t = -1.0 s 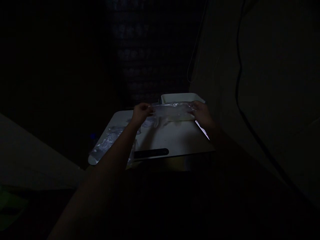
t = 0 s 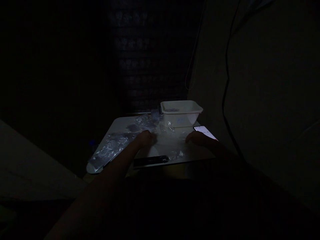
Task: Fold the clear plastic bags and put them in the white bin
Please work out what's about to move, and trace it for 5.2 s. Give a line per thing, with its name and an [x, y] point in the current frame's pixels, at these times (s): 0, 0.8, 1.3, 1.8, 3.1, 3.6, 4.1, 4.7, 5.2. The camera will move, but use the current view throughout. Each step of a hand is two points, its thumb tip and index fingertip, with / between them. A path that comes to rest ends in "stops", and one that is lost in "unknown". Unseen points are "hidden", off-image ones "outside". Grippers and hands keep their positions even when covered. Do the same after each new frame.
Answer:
left hand: [153, 139]/[153, 142] [169, 158]/[164, 141] [175, 163]/[175, 145] [185, 165]/[188, 160] [175, 148]/[172, 146] [174, 151]/[172, 143] [178, 151]/[177, 143] [179, 148]/[177, 144] [150, 137]/[148, 138]
right hand: [191, 140]/[186, 142] [180, 148]/[178, 139] [191, 136]/[189, 136] unknown

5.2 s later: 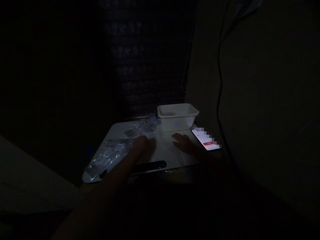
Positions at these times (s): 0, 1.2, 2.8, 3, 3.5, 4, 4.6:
clear plastic bag: [167, 149] [165, 149] [165, 149] [164, 150] [164, 150] [168, 149] [168, 139]
left hand: [148, 142]/[146, 144] [150, 142]/[150, 135] unknown
right hand: [174, 143]/[171, 137] [164, 150]/[157, 148] [170, 141]/[164, 137] [162, 145]/[160, 139] [164, 147]/[163, 140] [177, 141]/[174, 138] [179, 146]/[172, 145]

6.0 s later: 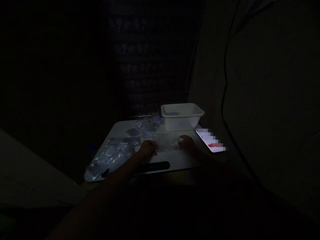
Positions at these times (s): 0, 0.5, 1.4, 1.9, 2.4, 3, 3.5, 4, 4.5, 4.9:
left hand: [157, 147]/[157, 148] [155, 145]/[154, 149] [154, 146]/[154, 145] [169, 152]/[163, 143] [169, 152]/[163, 143] [171, 152]/[162, 143] [165, 144]/[161, 141] [167, 149]/[157, 140] [174, 155]/[170, 153] [175, 155]/[174, 156]

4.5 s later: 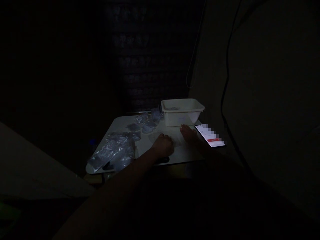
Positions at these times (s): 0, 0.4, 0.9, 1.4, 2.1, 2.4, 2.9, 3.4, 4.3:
clear plastic bag: [169, 140] [169, 139] [171, 135] [162, 138] [165, 137] [166, 136] [167, 138] [170, 139] [167, 139]
left hand: [173, 149]/[170, 147] [174, 149]/[173, 150] [162, 125]/[164, 127] [156, 126]/[159, 131] [157, 134]/[157, 134] [156, 135]/[157, 132] [154, 138]/[158, 136] [158, 136]/[162, 135] [162, 141]/[162, 134]

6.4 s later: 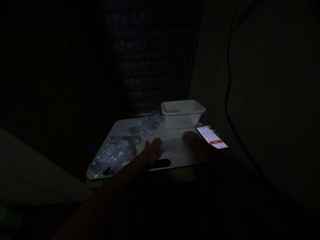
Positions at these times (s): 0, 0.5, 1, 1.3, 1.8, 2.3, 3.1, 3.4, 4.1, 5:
clear plastic bag: hidden [171, 144] [166, 145] [165, 146] [170, 145] [171, 145] [169, 149] [169, 150] [162, 152] [161, 141]

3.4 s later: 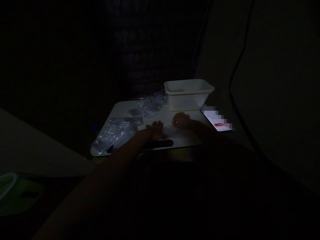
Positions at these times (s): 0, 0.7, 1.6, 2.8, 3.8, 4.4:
clear plastic bag: [170, 131] [164, 133] [163, 122] [169, 119] [169, 121] [171, 125]
left hand: [168, 137]/[163, 124] [165, 127]/[164, 129] [163, 118]/[162, 119] [162, 118]/[162, 118] [159, 121]/[163, 119] [169, 128]/[167, 120]
right hand: [173, 125]/[173, 125] [167, 122]/[165, 123] [172, 110]/[171, 111] [168, 118]/[171, 117] [177, 119]/[173, 112] [171, 117]/[168, 114]

